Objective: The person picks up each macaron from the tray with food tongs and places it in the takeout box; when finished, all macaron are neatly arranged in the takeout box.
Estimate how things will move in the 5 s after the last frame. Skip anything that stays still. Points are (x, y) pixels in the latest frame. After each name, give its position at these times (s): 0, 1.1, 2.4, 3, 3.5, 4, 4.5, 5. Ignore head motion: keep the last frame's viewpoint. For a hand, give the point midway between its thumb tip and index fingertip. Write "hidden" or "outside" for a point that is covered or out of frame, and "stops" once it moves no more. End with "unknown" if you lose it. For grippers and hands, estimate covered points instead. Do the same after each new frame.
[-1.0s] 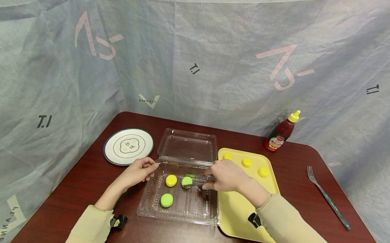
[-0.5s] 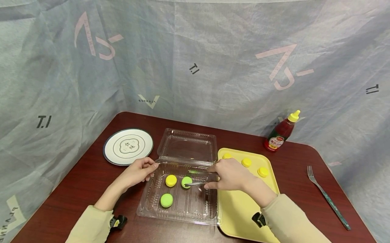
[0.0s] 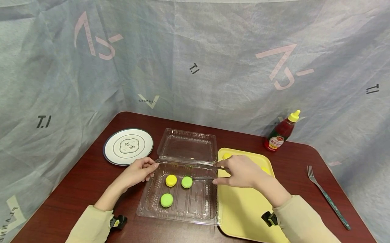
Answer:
metal food tongs: (215, 173) (263, 164) (279, 174) (279, 175) (279, 175) (279, 176) (281, 174) (275, 170)
yellow macaron: (265, 170) (265, 170) (265, 170) (264, 172) (264, 172) (264, 172) (264, 169) (258, 165)
right hand: (217, 175) (264, 168) (281, 178) (281, 180) (281, 182) (283, 183) (285, 182) (278, 177)

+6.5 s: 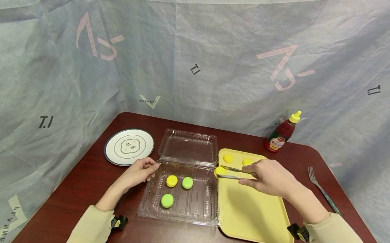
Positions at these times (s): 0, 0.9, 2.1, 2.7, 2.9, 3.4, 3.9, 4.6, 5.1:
metal food tongs: (239, 174) (215, 188) (203, 197) (203, 198) (203, 198) (206, 194) (216, 185) (238, 165) (251, 159)
yellow macaron: (219, 172) (197, 189) (186, 199) stops
right hand: (243, 178) (221, 194) (210, 202) (210, 203) (209, 203) (209, 198) (219, 187) (239, 169) (252, 161)

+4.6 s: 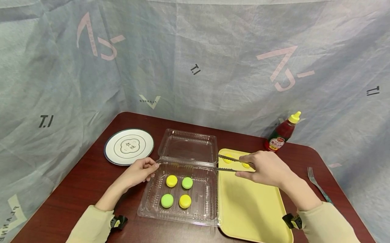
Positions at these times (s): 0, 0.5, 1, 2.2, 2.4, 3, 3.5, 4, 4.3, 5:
metal food tongs: (238, 165) (250, 159) (258, 159) (261, 165) (261, 165) (261, 165) (262, 164) (260, 162) (256, 161) (241, 164)
yellow macaron: (246, 165) (246, 165) (246, 165) (246, 165) (246, 165) (247, 163) (247, 161) (244, 159) (239, 158) (223, 162)
right hand: (239, 169) (252, 161) (261, 162) (264, 169) (264, 169) (264, 170) (265, 168) (263, 166) (259, 165) (245, 168)

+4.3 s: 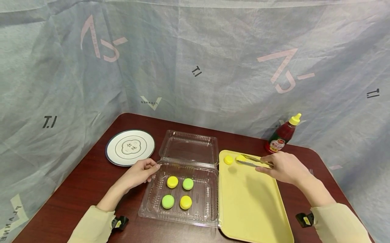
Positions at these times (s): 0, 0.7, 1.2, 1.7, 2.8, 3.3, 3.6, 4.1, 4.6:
metal food tongs: (257, 163) (242, 166) (231, 172) (223, 178) (216, 182) stops
yellow macaron: (240, 159) (224, 163) (213, 170) (206, 178) (202, 183) stops
right hand: (260, 166) (245, 170) (235, 177) (230, 185) (224, 189) stops

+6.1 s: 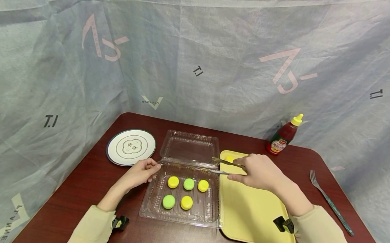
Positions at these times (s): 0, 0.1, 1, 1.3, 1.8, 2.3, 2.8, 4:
metal food tongs: (230, 169) (232, 167) (247, 155) (249, 156) (245, 159) (243, 159) (242, 158) (242, 153)
right hand: (233, 173) (234, 171) (251, 157) (252, 158) (249, 162) (248, 163) (250, 164) (251, 160)

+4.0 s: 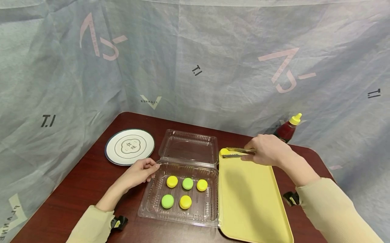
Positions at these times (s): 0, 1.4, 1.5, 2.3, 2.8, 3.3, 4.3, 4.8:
metal food tongs: (241, 153) (223, 191) (223, 192) (217, 199) (217, 200) (217, 200) (236, 183) (258, 168)
yellow macaron: (224, 153) (204, 194) (204, 195) (201, 203) stops
right hand: (250, 159) (229, 195) (229, 196) (226, 204) (226, 205) (226, 205) (239, 187) (262, 175)

